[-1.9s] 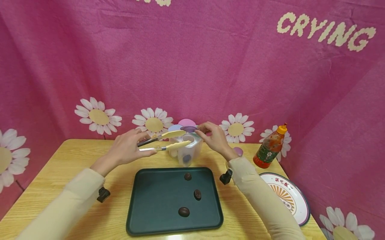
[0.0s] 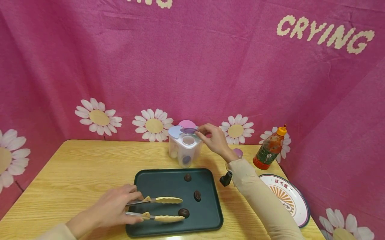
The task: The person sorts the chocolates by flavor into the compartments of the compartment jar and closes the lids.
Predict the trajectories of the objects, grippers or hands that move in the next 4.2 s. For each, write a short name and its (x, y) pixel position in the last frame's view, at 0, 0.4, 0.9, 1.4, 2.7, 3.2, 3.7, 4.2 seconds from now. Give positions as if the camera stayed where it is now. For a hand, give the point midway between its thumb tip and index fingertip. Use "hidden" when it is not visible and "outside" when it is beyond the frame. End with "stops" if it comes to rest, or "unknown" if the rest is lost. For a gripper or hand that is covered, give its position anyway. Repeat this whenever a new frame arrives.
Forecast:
metal tongs with yellow tips: (143, 209) (146, 210) (148, 210) (149, 208) (154, 146) (157, 142) (155, 145) (150, 170)
dark chocolate: (183, 213) (183, 213) (183, 213) (184, 210) (187, 141) (188, 138) hidden hidden
left hand: (149, 207) (151, 208) (153, 208) (153, 206) (156, 148) (159, 143) (155, 147) (152, 171)

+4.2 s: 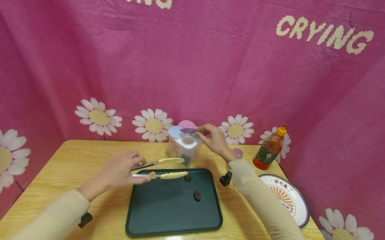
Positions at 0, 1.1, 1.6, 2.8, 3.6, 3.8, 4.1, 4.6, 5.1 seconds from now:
metal tongs with yellow tips: (149, 170) (164, 196) (165, 196) (155, 155) (157, 145) (157, 144) (156, 146) (152, 163) (156, 177)
dark chocolate: (197, 196) (197, 196) (197, 195) (188, 147) (187, 137) hidden hidden hidden hidden
left hand: (152, 171) (167, 194) (168, 194) (155, 157) (159, 147) (160, 147) (158, 149) (154, 164) (159, 177)

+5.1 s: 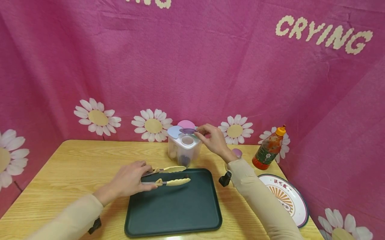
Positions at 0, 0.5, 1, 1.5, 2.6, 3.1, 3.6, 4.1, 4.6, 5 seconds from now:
metal tongs with yellow tips: (155, 177) (157, 179) (157, 179) (157, 177) (157, 176) (157, 169) (152, 150) (155, 146) (151, 149) (130, 155)
dark chocolate: (187, 177) (187, 177) (186, 177) (186, 173) (188, 173) (190, 164) (186, 141) (189, 137) hidden hidden
left hand: (158, 177) (160, 179) (161, 179) (160, 176) (162, 176) (160, 170) (154, 153) (159, 148) (153, 151) (133, 158)

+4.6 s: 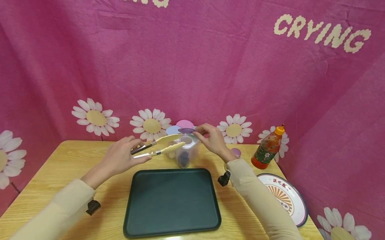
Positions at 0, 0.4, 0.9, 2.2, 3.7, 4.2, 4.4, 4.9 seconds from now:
metal tongs with yellow tips: (149, 149) (128, 155) (105, 164) (100, 175) stops
left hand: (151, 151) (132, 158) (112, 164) (103, 176) (180, 131) (186, 135) (186, 138) (186, 143)
right hand: (197, 132) (196, 132) (197, 132) (197, 133) (197, 134) (196, 136) (195, 138) (191, 143)

